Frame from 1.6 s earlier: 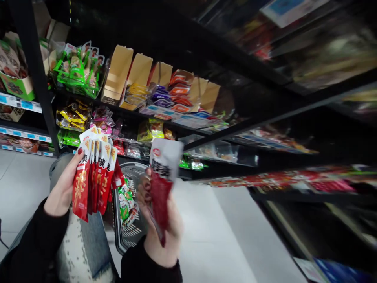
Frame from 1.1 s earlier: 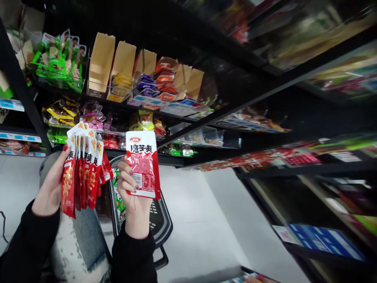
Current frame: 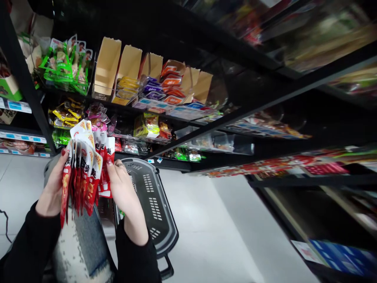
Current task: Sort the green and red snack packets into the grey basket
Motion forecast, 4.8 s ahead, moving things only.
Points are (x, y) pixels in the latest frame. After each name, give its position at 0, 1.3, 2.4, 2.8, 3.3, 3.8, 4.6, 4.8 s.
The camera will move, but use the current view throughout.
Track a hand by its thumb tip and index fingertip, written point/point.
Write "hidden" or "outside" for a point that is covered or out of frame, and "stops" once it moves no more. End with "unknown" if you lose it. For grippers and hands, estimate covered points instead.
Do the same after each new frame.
bunch of red and white snack packets: (82, 169) (82, 172) (82, 172) (91, 172) (92, 167) (88, 190) (85, 175) (79, 179)
red and white snack packet: hidden (111, 178) (113, 168) (114, 165) hidden hidden hidden hidden
left hand: (71, 151)/(80, 146) (76, 150)/(78, 143) (71, 150)/(77, 142) (75, 155)/(80, 141) (82, 156)/(76, 135) (86, 175)/(79, 159) (88, 171)/(81, 148) (83, 170)/(77, 145)
right hand: (109, 161)/(103, 170) (119, 186)/(123, 179) (104, 172)/(103, 168) (113, 168)/(104, 163) (92, 181)/(111, 154) (91, 194)/(94, 174) (91, 179)/(86, 173) (85, 174)/(81, 169)

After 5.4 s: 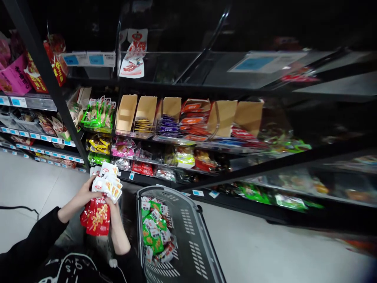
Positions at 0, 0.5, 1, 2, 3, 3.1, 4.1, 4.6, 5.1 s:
bunch of red and white snack packets: (101, 198) (99, 194) (96, 194) (98, 188) (96, 193) (96, 192) (86, 204) (89, 206) (94, 211)
red and white snack packet: hidden hidden hidden (95, 203) (113, 192) (115, 193) (137, 201) (109, 198) (114, 195)
left hand: (102, 193)/(100, 175) (97, 194)/(98, 181) (94, 194)/(93, 181) (90, 184)/(93, 181) (99, 190)/(99, 184) (99, 189)/(100, 183) (84, 203)/(89, 188) (86, 209)/(93, 187) (92, 206)/(97, 190)
right hand: (105, 197)/(105, 191) (102, 192)/(105, 187) (97, 198)/(106, 186) (100, 203)/(118, 188) (111, 198)/(118, 197) (111, 198)/(117, 198) (127, 197)/(130, 198) (110, 194)/(107, 195) (110, 203)/(105, 201)

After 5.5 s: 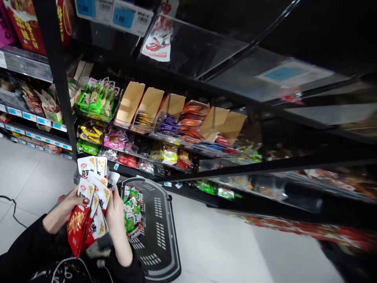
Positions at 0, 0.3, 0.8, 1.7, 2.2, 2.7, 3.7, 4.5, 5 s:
bunch of red and white snack packets: (90, 204) (89, 202) (84, 196) (58, 184) (59, 189) (53, 188) hidden (92, 204) (93, 203)
red and white snack packet: hidden hidden hidden (87, 233) (94, 225) (78, 228) (129, 205) (114, 191) (114, 192)
left hand: (88, 203)/(93, 183) (86, 202)/(92, 182) (83, 195)/(86, 180) (56, 185)/(58, 171) (57, 192)/(58, 179) (50, 192)/(50, 183) unknown
right hand: (109, 187)/(104, 183) (107, 187)/(101, 183) (86, 228)/(96, 209) (99, 243)/(98, 241) (110, 215)/(110, 208) (82, 223)/(80, 218) (125, 189)/(117, 186) (112, 182)/(96, 184) (123, 189)/(111, 189)

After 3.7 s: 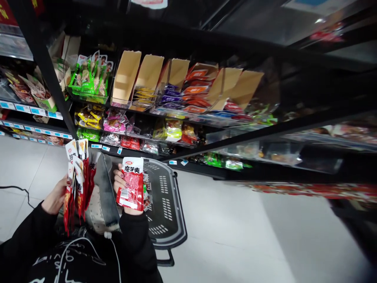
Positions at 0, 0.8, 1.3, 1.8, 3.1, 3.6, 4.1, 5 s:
bunch of red and white snack packets: hidden (95, 186) (97, 186) (98, 180) (88, 193) (87, 201) (87, 203) (95, 166)
red and white snack packet: (132, 183) (116, 172) (116, 173) hidden hidden hidden hidden hidden
right hand: (127, 169)/(119, 167) (112, 164)/(97, 168) (125, 169)/(113, 171) (113, 185)/(104, 169) (91, 201)/(98, 185) (92, 221)/(97, 205) (88, 230)/(98, 214) (115, 185)/(130, 169)

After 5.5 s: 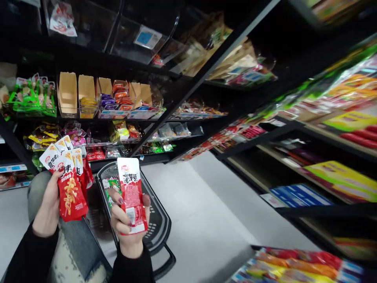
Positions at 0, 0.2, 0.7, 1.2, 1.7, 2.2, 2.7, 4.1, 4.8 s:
red and white snack packet: (132, 195) (123, 183) (129, 201) hidden hidden hidden hidden hidden hidden
red and white snack packet: hidden hidden hidden (84, 190) (91, 183) (112, 177) (121, 172) (147, 178) (121, 201)
left hand: (66, 172)/(70, 167) (66, 171)/(69, 164) (70, 170)/(71, 165) (75, 172)/(71, 167) (79, 169)/(77, 165) (80, 174)/(76, 165) (80, 174)/(72, 163) (80, 173)/(74, 164) (81, 173)/(77, 165)
right hand: (145, 191)/(125, 200) (119, 192)/(124, 175) (122, 206)/(132, 202) (119, 184)/(117, 185) (97, 190)/(99, 192) (118, 185)/(120, 183) (125, 184)/(127, 184) (135, 182)/(137, 186) (127, 202)/(126, 203)

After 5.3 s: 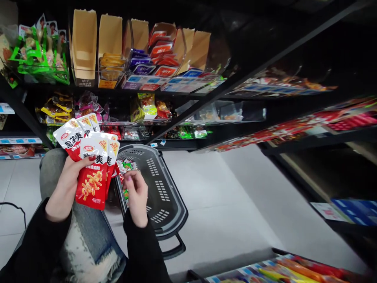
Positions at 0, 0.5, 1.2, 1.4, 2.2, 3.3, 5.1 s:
bunch of red and white snack packets: (88, 159) (84, 150) (83, 150) (86, 154) (86, 149) (82, 144) (90, 154)
red and white snack packet: (92, 174) (94, 171) (110, 165) (118, 163) (152, 167) hidden hidden
red and white snack packet: hidden hidden hidden (96, 170) (100, 165) (103, 166) (141, 182)
left hand: (95, 159)/(90, 146) (89, 151)/(87, 145) (96, 157)/(92, 146) (99, 162)/(94, 148) (95, 159)/(90, 145) (99, 160)/(93, 147) (96, 156)/(91, 148)
right hand: (124, 174)/(123, 177) (100, 178)/(110, 166) (122, 172)/(120, 171) (130, 171)/(128, 170) (142, 168)/(141, 172) (110, 173)/(117, 170) (149, 181)/(151, 185)

